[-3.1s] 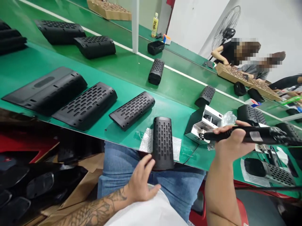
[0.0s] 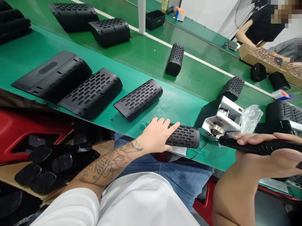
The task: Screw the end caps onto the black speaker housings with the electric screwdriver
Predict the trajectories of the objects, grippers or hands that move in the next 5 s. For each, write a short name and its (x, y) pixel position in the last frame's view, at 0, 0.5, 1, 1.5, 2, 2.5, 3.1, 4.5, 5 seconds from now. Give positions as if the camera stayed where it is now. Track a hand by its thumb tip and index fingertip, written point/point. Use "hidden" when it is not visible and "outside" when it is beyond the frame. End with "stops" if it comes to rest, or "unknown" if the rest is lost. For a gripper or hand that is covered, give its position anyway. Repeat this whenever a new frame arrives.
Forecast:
black electric screwdriver: (267, 148) (263, 140) (231, 162) (214, 158) (244, 145) (260, 134) (185, 150) (247, 171) (274, 161)
black slotted speaker housing: (176, 135) (175, 136) (175, 136) (174, 135) (175, 135) (174, 136) (167, 135) (209, 76) (218, 83)
black slotted speaker housing: (175, 60) (175, 60) (175, 60) (175, 60) (175, 60) (175, 60) (175, 60) (175, 60) (208, 54)
left hand: (170, 146)/(177, 124) (171, 146)/(176, 124) (171, 146)/(177, 124) (172, 146)/(177, 124) (171, 145)/(176, 124) (171, 145)/(176, 127) (159, 146)/(161, 123) (202, 92)/(189, 80) (199, 80)/(189, 69)
right hand: (289, 146)/(272, 134) (266, 134)/(259, 133) (229, 178)/(211, 149) (196, 166)/(190, 151) (247, 145)/(234, 134) (249, 128)/(249, 129) (164, 166)/(161, 142) (254, 202)/(255, 169) unknown

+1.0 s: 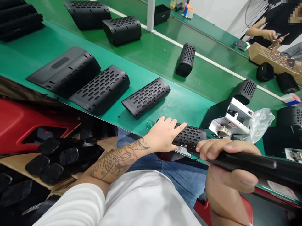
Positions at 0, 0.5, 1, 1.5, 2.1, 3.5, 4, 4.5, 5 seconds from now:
black electric screwdriver: (250, 166) (232, 160) (260, 149) (274, 138) (207, 151) (262, 176) (291, 167) outside (273, 135)
black slotted speaker housing: (182, 136) (181, 135) (182, 135) (182, 135) (174, 135) (221, 75) (232, 84) stops
black slotted speaker housing: (186, 60) (186, 60) (186, 60) (186, 60) (186, 60) (186, 60) (214, 57) (211, 56) (171, 128)
left hand: (177, 146)/(184, 124) (178, 146)/(184, 124) (177, 144)/(183, 123) (177, 145)/(183, 126) (164, 145)/(168, 122) (210, 92)/(197, 79) (207, 79)/(197, 68) (200, 71)/(181, 69) (150, 142)/(152, 114)
right hand: (249, 182)/(226, 151) (212, 167)/(203, 152) (265, 149)/(249, 137) (262, 132)/(262, 133) (183, 166)/(177, 141) (269, 208)/(270, 174) unknown

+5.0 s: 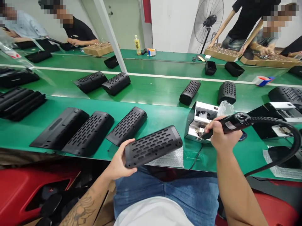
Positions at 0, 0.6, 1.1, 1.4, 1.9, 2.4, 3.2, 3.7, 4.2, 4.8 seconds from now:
black electric screwdriver: (226, 125) (219, 162) (212, 166) (204, 168) (205, 169) (223, 125) (230, 129) (230, 129) (201, 170) (178, 166)
black slotted speaker housing: (153, 146) (165, 152) (166, 153) (166, 153) (166, 153) (168, 152) (167, 152) (167, 152) (167, 151) (165, 152)
left hand: (138, 166)/(135, 139) (143, 165)/(149, 140) (145, 165)/(149, 141) (145, 166)/(150, 142) (145, 166)/(150, 141) (150, 167)/(150, 143) (153, 172)/(147, 146) (154, 168)/(149, 145) stops
right hand: (212, 119)/(213, 122) (223, 176)/(209, 155) (198, 176)/(194, 162) (198, 180)/(192, 166) (196, 182)/(191, 168) (212, 123)/(217, 124) (220, 125)/(223, 126) (219, 123)/(222, 124) (220, 184)/(205, 165) (168, 175)/(166, 162)

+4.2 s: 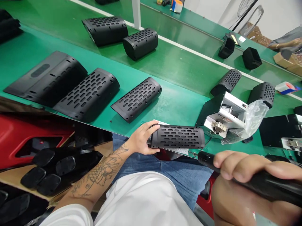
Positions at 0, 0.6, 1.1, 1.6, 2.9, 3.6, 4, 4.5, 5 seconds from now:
black electric screwdriver: (255, 179) (232, 170) (255, 148) (267, 133) (186, 175) (270, 128) (295, 154) (269, 161) (258, 166)
black slotted speaker housing: (177, 137) (177, 137) (177, 137) (178, 137) (176, 138) (178, 142) (174, 131) stops
left hand: (158, 149)/(160, 126) (161, 149)/(161, 126) (160, 149)/(161, 125) (160, 148)/(161, 125) (161, 148)/(162, 125) (181, 180)/(186, 181) (179, 144)/(184, 121) (175, 142)/(183, 120) (171, 145)/(174, 121)
right hand: (300, 210)/(264, 176) (209, 175)/(203, 158) (275, 144)/(257, 135) (261, 124)/(261, 126) (150, 182)/(155, 164) (261, 120)/(261, 122) (287, 146)/(287, 142) (243, 156)/(235, 147) (231, 164)/(225, 154)

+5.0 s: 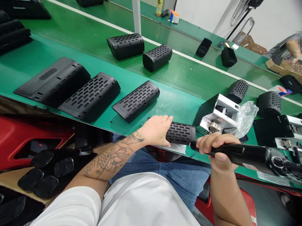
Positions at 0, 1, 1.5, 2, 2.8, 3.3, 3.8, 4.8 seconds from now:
black electric screwdriver: (241, 155) (259, 132) (232, 162) (222, 157) (222, 155) (253, 126) (206, 161) (178, 148)
left hand: (168, 145)/(171, 121) (174, 146)/(169, 129) (173, 147)/(171, 127) (174, 147)/(173, 127) (173, 145)/(172, 127) (173, 146)/(175, 126) (161, 148)/(162, 124) (161, 147)/(163, 125)
right hand: (218, 155)/(215, 148) (247, 126)/(247, 129) (223, 166)/(215, 149) (197, 153)/(196, 146) (201, 155)/(199, 146) (244, 119)/(243, 124) (193, 170)/(191, 151) (153, 156)/(157, 145)

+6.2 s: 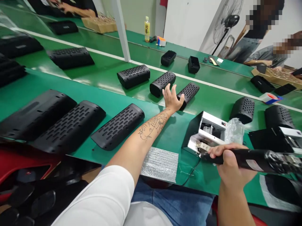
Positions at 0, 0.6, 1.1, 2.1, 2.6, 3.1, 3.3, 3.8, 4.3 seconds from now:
black electric screwdriver: (243, 159) (250, 187) outside (215, 221) (243, 180) (240, 176) (215, 223) outside outside
black slotted speaker housing: (163, 83) (168, 77) (158, 161) (157, 164) (159, 163) (161, 163) stops
left hand: (181, 95)/(174, 85) (169, 89)/(154, 82) (138, 176)/(137, 144) (140, 177)/(142, 149) (142, 176)/(142, 150) (145, 176)/(144, 147) stops
right hand: (223, 149)/(225, 150) (245, 180)/(243, 174) unknown

